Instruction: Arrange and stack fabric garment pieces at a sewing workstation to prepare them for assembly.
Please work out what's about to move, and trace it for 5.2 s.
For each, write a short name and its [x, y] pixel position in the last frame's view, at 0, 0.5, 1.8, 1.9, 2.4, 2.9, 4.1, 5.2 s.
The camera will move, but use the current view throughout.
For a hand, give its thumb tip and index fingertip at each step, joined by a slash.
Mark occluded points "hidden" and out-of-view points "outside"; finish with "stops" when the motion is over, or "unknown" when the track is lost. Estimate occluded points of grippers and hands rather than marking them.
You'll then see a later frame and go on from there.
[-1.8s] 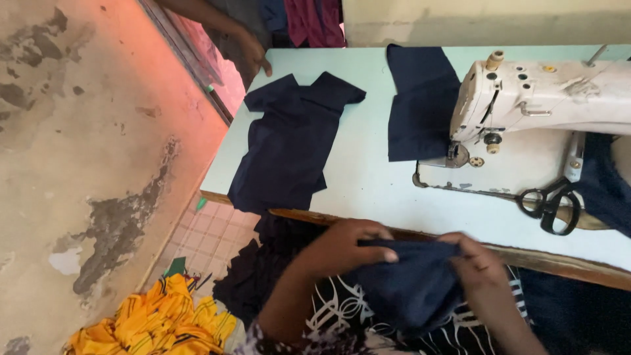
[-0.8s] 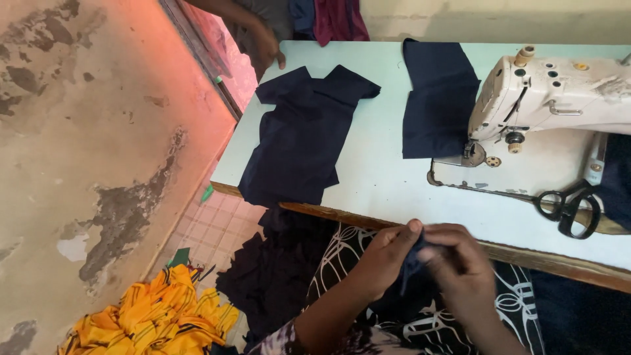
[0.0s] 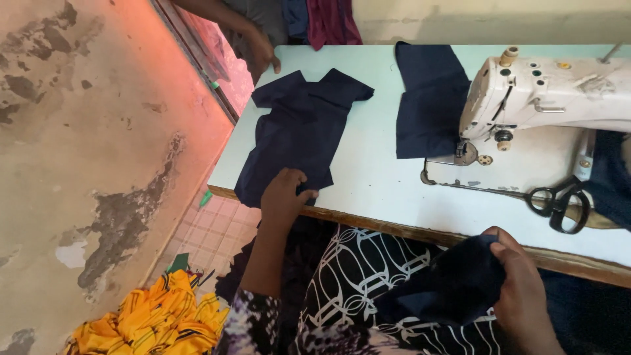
navy fabric piece: [452, 284] [452, 280] [442, 273] [440, 273] [436, 274] [417, 241] [408, 241] [409, 207]
left hand: [315, 193]/[304, 183] [290, 169]/[292, 169] [456, 221]/[462, 207] [457, 217]/[452, 199] [464, 216]/[466, 216] [450, 141]/[438, 146] [466, 199]/[457, 170] [402, 256]/[396, 249]
right hand: [494, 242]/[486, 259] [492, 234]/[488, 244] [507, 215]/[486, 192] [497, 224]/[474, 197] [469, 232]/[486, 204] [410, 301]/[404, 262] [409, 289]/[398, 284] [403, 265]/[395, 258]

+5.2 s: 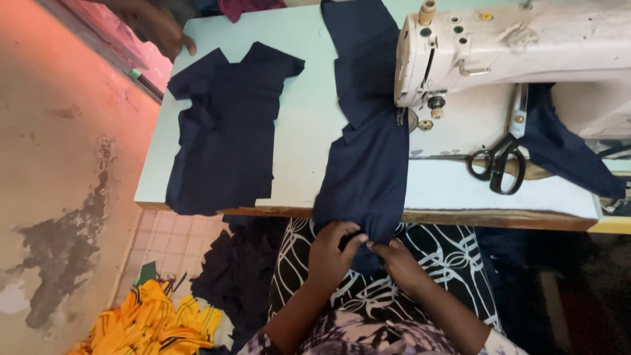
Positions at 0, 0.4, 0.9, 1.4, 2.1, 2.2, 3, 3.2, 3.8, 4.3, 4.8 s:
navy fabric piece: [365, 182] [364, 185] [368, 193] [374, 181] [366, 180] [363, 184] [357, 155] [357, 160] [351, 108] [364, 68] [384, 54]
navy fabric piece: [365, 54] [365, 54] [365, 54] [365, 54] [365, 54] [365, 54] [365, 54] [365, 54] [365, 54] [364, 14] [382, 3]
black-handled scissors: [507, 150] [507, 150] [507, 150] [507, 150] [507, 150] [507, 150] [498, 152] [469, 157] [520, 141] stops
left hand: [364, 237]/[358, 229] [355, 205]/[333, 181] [328, 219]/[310, 208] [353, 226]/[348, 201] [386, 265]/[378, 267] [376, 263]/[381, 257] [393, 206]/[391, 201] [392, 215]/[394, 208] [384, 162]/[387, 160] [373, 75]/[344, 51] [409, 82]/[394, 49]
right hand: [367, 242]/[359, 234] [361, 248]/[362, 253] [367, 251]/[361, 246] [369, 248]/[363, 252] [380, 268]/[375, 270] [376, 271]/[368, 277] [463, 180]/[468, 172] [448, 182]/[447, 180] [434, 177]/[429, 166] [456, 187]/[450, 177] [472, 184]/[470, 172]

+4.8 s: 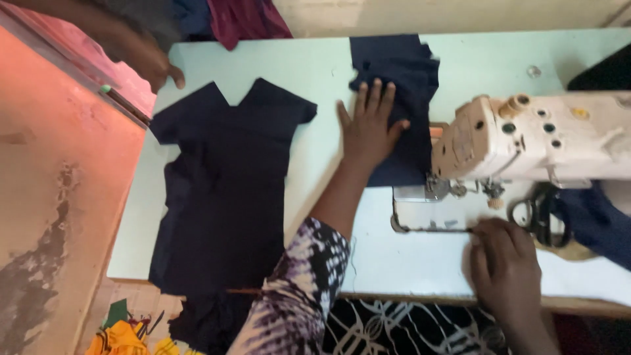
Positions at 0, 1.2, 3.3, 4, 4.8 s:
navy fabric piece: [402, 123] [500, 339] stops
navy fabric piece: hidden [216, 205] outside outside outside
left hand: [407, 121]/[391, 86] [226, 222]/[230, 225] outside/[430, 322] [435, 347]/[439, 337] outside
right hand: [479, 242]/[476, 228] [456, 230]/[458, 218] outside outside/[453, 352] [480, 342]/[477, 331]

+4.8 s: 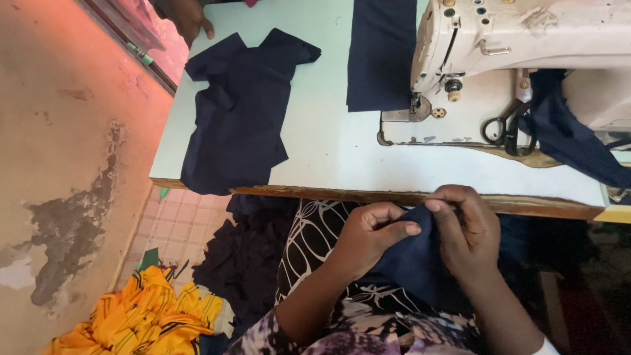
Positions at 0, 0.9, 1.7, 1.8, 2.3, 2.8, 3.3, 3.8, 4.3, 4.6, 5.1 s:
navy fabric piece: [414, 261] [444, 239] [382, 166] [376, 149] [388, 109] [380, 200] [375, 206] [371, 194] [376, 195] [373, 170] [375, 176]
left hand: [413, 221]/[410, 226] [499, 186]/[506, 180] [372, 46]/[371, 60] [346, 23]/[346, 32] outside [407, 129]/[408, 121] [423, 163]/[412, 128] [414, 178]/[412, 146] [417, 159]/[416, 133] [397, 257]/[402, 219] [376, 248]/[381, 247]
right hand: [434, 199]/[434, 194] [509, 148]/[498, 145] [401, 217]/[400, 225] [420, 205]/[404, 201] [436, 194]/[433, 190] [379, 260]/[388, 260] [375, 245]/[375, 261] [381, 237]/[371, 241] [382, 236]/[373, 231] [384, 236]/[379, 228] [383, 249]/[378, 237]

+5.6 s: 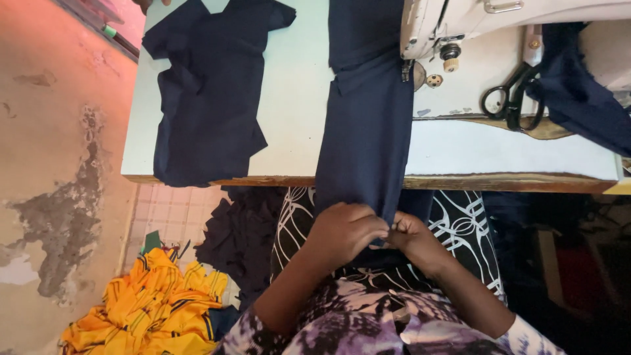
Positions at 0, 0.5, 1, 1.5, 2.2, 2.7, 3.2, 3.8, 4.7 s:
navy fabric piece: [365, 143] [362, 134] [361, 88] [382, 13] [371, 9] [354, 28] stops
navy fabric piece: hidden hidden hidden hidden hidden [228, 90] [234, 100] [377, 230] [378, 255]
left hand: [382, 231]/[385, 226] [382, 211]/[389, 197] [394, 152]/[397, 134] [390, 46]/[391, 34] [373, 19]/outside [238, 133]/[235, 142] [212, 110]/[222, 99] [342, 169]/[391, 164] [371, 201]/[360, 235]
right hand: [375, 231]/[370, 222] [382, 206]/[373, 214] [414, 174]/[404, 178] [417, 159]/[422, 154] [435, 156]/[437, 156] [425, 158]/[425, 153] [418, 162]/[414, 160] [400, 183]/[399, 180] [401, 230]/[402, 198]

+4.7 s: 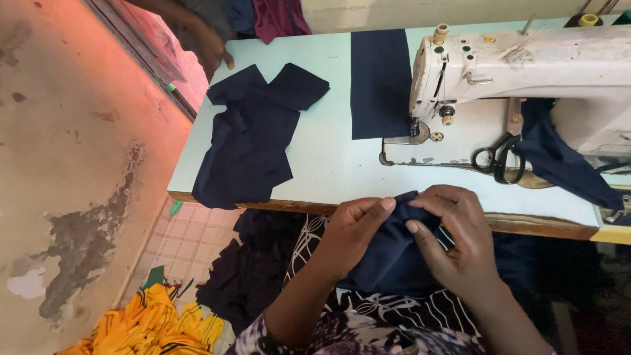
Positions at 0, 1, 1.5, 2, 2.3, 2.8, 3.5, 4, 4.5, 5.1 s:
navy fabric piece: [394, 247] [396, 262] [403, 272] [405, 262] [406, 265] [418, 253] [493, 226] [416, 249] [392, 235] [386, 204]
left hand: [390, 200]/[380, 230] [395, 210]/[365, 234] [418, 240]/[410, 252] [416, 235]/[412, 233] [408, 231]/[403, 242] [405, 230]/[415, 226] [459, 322]/[481, 323] [424, 208]/[423, 191] [409, 177]/[408, 169] [386, 88]/[387, 82]
right hand: [414, 224]/[415, 198] [422, 229]/[414, 231] [427, 234]/[416, 225] [424, 237]/[418, 239] [424, 239]/[414, 226] [453, 215]/[445, 210] [510, 165]/[518, 198] [441, 205]/[437, 226] [410, 251]/[406, 249] [391, 287]/[385, 273]

